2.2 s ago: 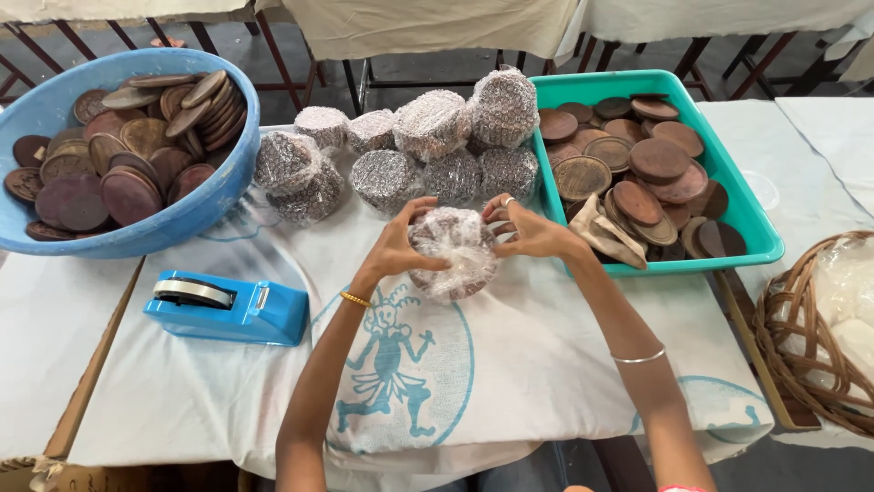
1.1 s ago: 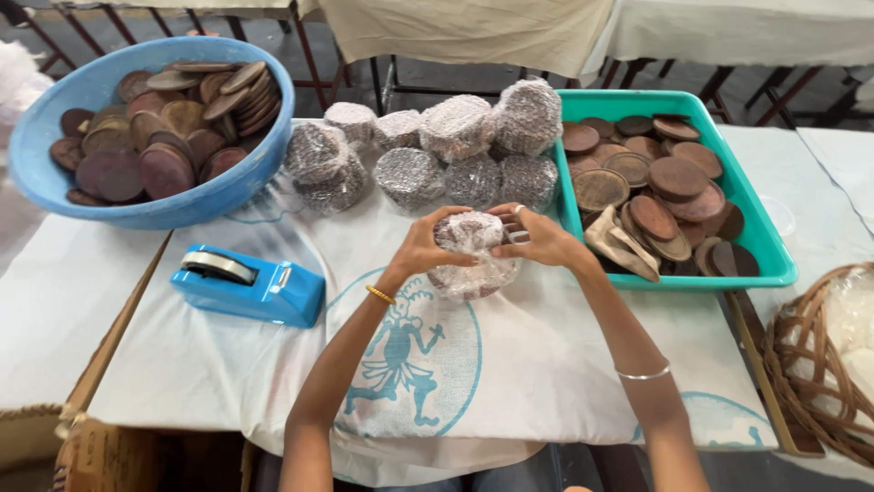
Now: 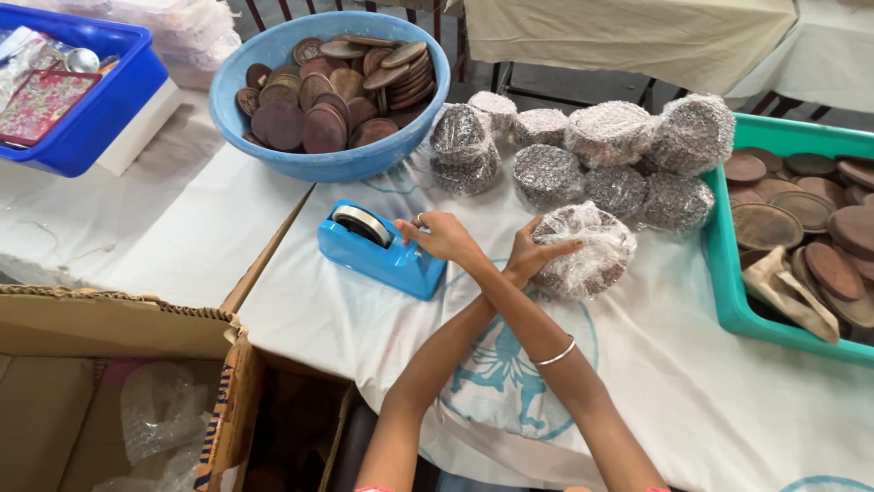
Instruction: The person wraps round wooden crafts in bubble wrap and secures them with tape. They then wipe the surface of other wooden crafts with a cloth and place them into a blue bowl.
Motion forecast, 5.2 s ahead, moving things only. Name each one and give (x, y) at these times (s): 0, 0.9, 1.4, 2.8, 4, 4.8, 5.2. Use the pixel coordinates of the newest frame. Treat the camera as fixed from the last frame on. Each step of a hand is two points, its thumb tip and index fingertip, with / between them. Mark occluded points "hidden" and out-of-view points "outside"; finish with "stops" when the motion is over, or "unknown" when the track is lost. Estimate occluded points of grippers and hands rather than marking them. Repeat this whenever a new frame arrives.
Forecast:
bubble-wrapped round wooden craft: (582, 251) (576, 247) (583, 242) (571, 246) (574, 251) (589, 255) (598, 258)
strip of clear tape: hidden (434, 263) (465, 261) (582, 218) (581, 227) (594, 231) hidden
left hand: (575, 245)/(564, 220) (558, 255)/(557, 231) (555, 238)/(543, 218) (560, 231)/(525, 209) (562, 238)/(529, 210) (590, 269)/(570, 208) (593, 275)/(580, 208)
right hand: (394, 226)/(410, 235) (451, 271)/(462, 281) (453, 260)/(470, 263) (576, 232)/(605, 224) (573, 248)/(599, 221) (587, 243)/(610, 215) (587, 231)/(610, 192)

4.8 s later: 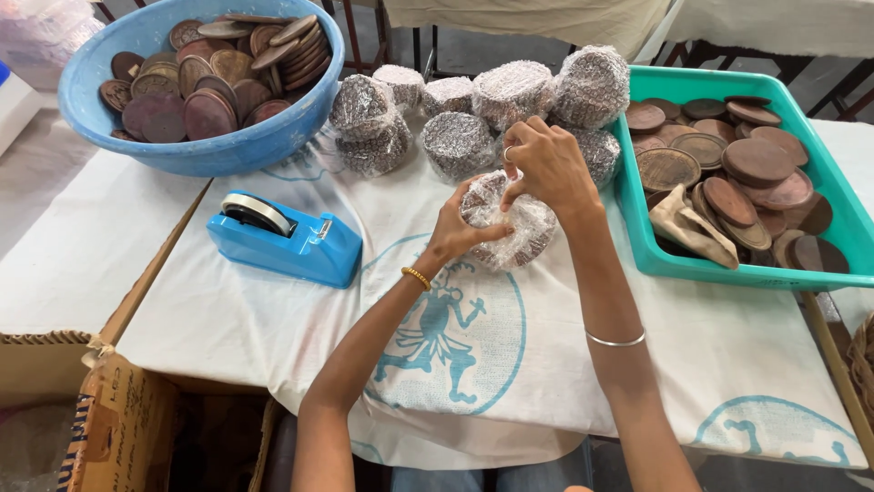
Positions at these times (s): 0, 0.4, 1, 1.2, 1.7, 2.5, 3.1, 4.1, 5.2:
bubble-wrapped round wooden craft: (507, 220) (514, 222) (519, 227) (519, 229) (518, 230) (499, 210) (502, 203) (502, 218) (442, 79)
left hand: (510, 234)/(486, 178) (512, 239)/(494, 176) (515, 245)/(497, 179) (516, 250)/(500, 182) (509, 249)/(497, 186) (495, 220)/(474, 189) (498, 219)/(468, 161) (481, 219)/(471, 209) (437, 67)/(431, 92)
right hand: (502, 208)/(518, 178) (499, 196)/(514, 155) (500, 178)/(502, 172) (504, 181)/(506, 175) (511, 183)/(510, 184) (507, 212)/(515, 158) (523, 222)/(523, 199) (523, 241)/(522, 246) (529, 232)/(536, 191)

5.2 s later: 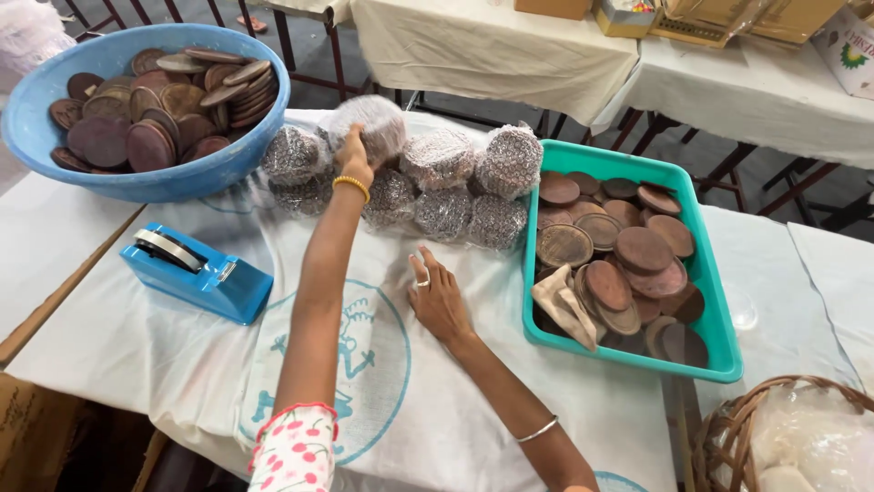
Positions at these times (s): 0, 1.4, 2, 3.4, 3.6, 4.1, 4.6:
left hand: (359, 122)/(358, 140) (392, 180)/(393, 115) (305, 260)/(318, 197) outside outside (132, 484)/(64, 491) outside/(63, 488)
right hand: (410, 287)/(415, 253) (409, 285)/(411, 266) (408, 288)/(412, 269) (410, 269)/(412, 259) stops

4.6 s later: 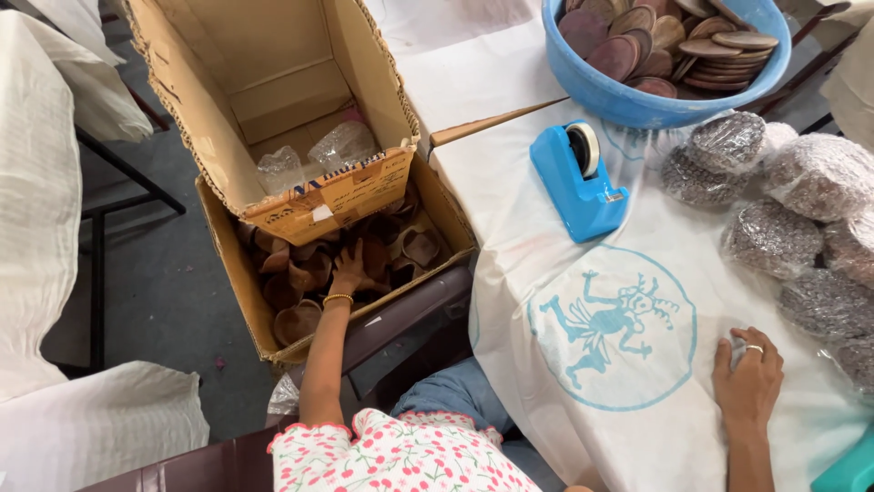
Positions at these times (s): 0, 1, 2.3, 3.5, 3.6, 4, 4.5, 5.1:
round wooden coaster holder: hidden (473, 239) (738, 331) (729, 326) (743, 327) (721, 357) (702, 334) (717, 353)
beige wiping cloth: outside outside outside hidden hidden (728, 341) (770, 340) (684, 297)
left hand: (381, 290)/(360, 236) (424, 218)/(487, 211) (705, 370)/(723, 355) (698, 364)/(706, 340) (706, 358)/(709, 334) (687, 322)/(686, 322) (681, 275)/(682, 304) (678, 300)/(697, 306)
right hand: (723, 342)/(733, 334) (720, 346)/(729, 339) outside unknown

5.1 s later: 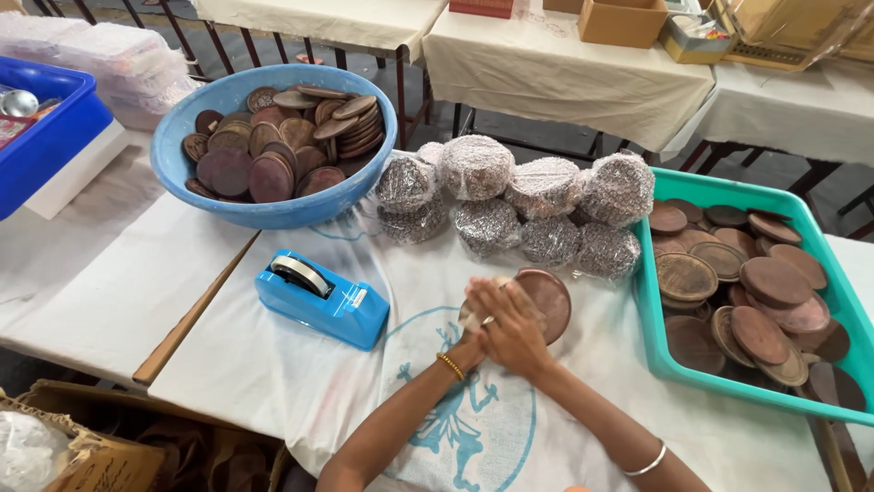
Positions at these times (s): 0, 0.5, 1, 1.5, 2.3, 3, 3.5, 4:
round wooden coaster holder: (535, 305) (518, 306) (537, 310) (529, 306) (519, 305) (534, 326) (535, 329) (536, 319)
beige wiping cloth: (481, 309) (546, 271) (496, 296) (500, 299) (507, 303) (556, 288) (553, 288) (559, 295)
left hand: (484, 294)/(497, 285) (478, 286)/(505, 285) (488, 291)/(506, 284) (480, 291)/(505, 287) (480, 284)/(507, 285) (501, 292)/(511, 316) (506, 294)/(517, 318) (544, 339)/(536, 308)
right hand: (477, 327)/(474, 293) (544, 280)/(544, 258) (496, 309)/(489, 278) (500, 321)/(501, 288) (505, 318)/(520, 282) (567, 277)/(541, 283) (555, 279)/(542, 280) (567, 284)/(559, 284)

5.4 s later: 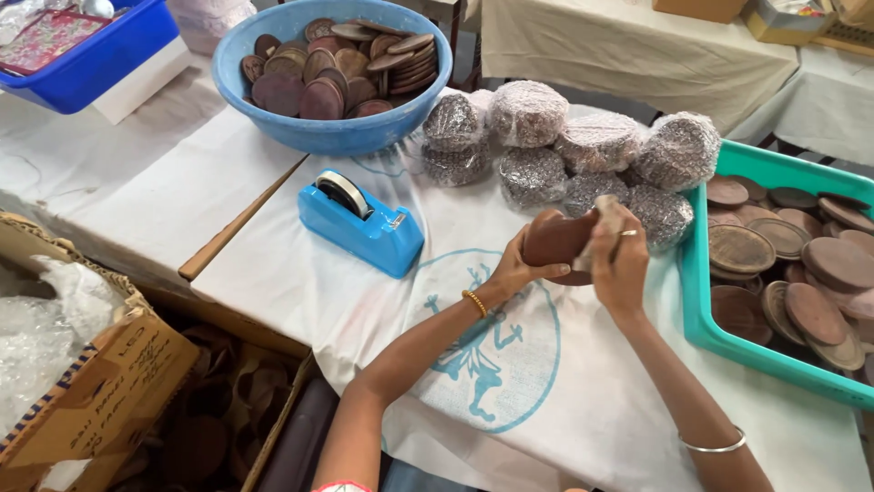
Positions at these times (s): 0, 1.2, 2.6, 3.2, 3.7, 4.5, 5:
round wooden coaster holder: (560, 247) (574, 265) (560, 243) (550, 254) (559, 259) (563, 260) (556, 249)
beige wiping cloth: (601, 230) (600, 244) (577, 273) (571, 218) (579, 236) (575, 246) (572, 272)
left hand: (565, 273)/(556, 233) (577, 298)/(572, 249) (533, 245)/(567, 242) (522, 236)/(564, 224) (540, 249)/(570, 234) (542, 248)/(575, 237) (536, 243)/(564, 233)
right hand: (608, 226)/(602, 213) (596, 235)/(598, 229) (575, 266)/(575, 263) (564, 257)/(568, 236) (568, 270)/(564, 262) (566, 270)/(562, 262) (561, 277)/(558, 259)

